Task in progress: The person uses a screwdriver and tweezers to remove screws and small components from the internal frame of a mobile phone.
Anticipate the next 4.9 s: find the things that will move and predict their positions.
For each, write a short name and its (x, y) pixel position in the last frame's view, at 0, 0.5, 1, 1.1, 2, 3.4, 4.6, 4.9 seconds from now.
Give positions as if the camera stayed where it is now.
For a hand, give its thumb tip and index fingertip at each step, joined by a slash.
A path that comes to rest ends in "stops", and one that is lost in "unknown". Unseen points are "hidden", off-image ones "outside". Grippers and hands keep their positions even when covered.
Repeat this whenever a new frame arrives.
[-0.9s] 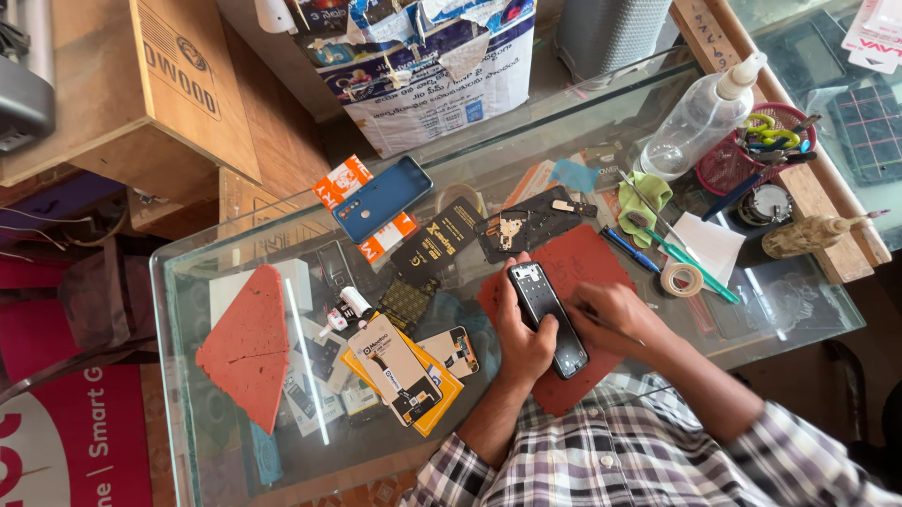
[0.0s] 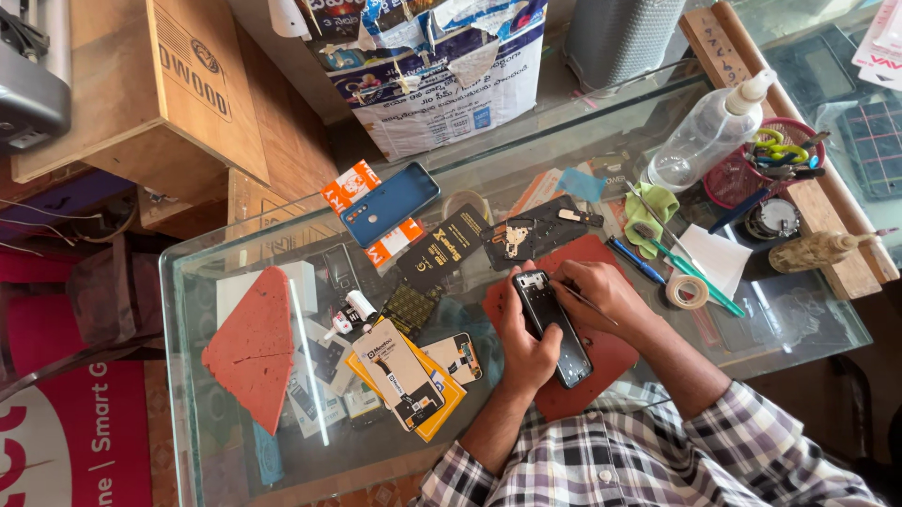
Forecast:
opened mobile phone frame: (551, 328) (551, 325) (552, 328) (552, 329) (553, 329) (517, 315) (534, 345) (534, 345)
thin metal tweezers: (586, 303) (635, 375) (581, 302) (583, 301) (580, 303) (622, 335) (629, 348) (616, 347)
left hand: (550, 327)/(518, 268) (549, 327)/(517, 267) (552, 328)/(519, 267) (552, 327)/(518, 267) (551, 328)/(518, 268) (535, 321)/(493, 276) (574, 366)/(519, 308) (573, 365)/(521, 312)
right hand: (554, 291)/(562, 286) (590, 357)/(602, 356) (548, 286)/(551, 281) (550, 286)/(552, 280) (542, 288)/(548, 281) (606, 336)/(615, 319) (606, 346)/(608, 321) (590, 334)/(593, 329)

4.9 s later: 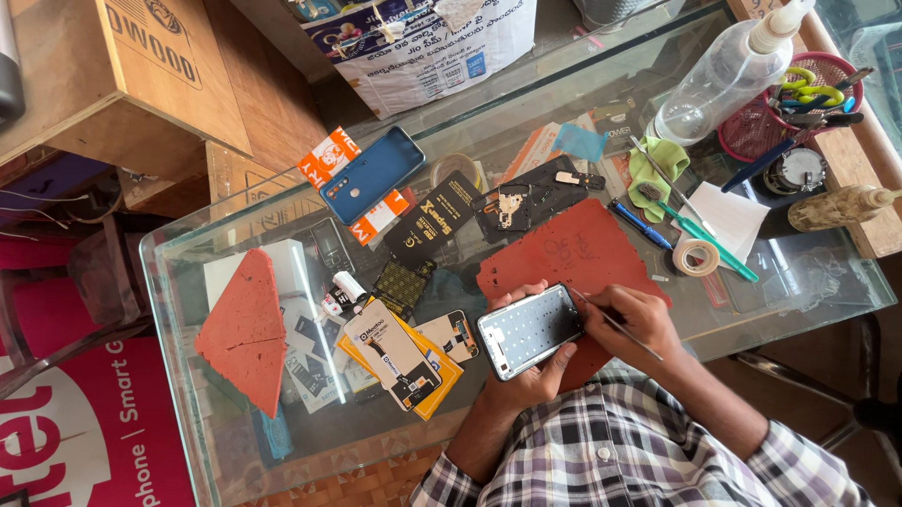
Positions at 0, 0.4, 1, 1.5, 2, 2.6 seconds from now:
thin metal tweezers: (617, 325) (612, 325) (607, 325) (618, 338) (608, 340) (606, 349)
right hand: (590, 313)/(593, 307) (582, 312)/(585, 306) (580, 310)/(588, 309) (589, 319)/(594, 318) (581, 324)/(588, 319) (574, 321)/(576, 309)

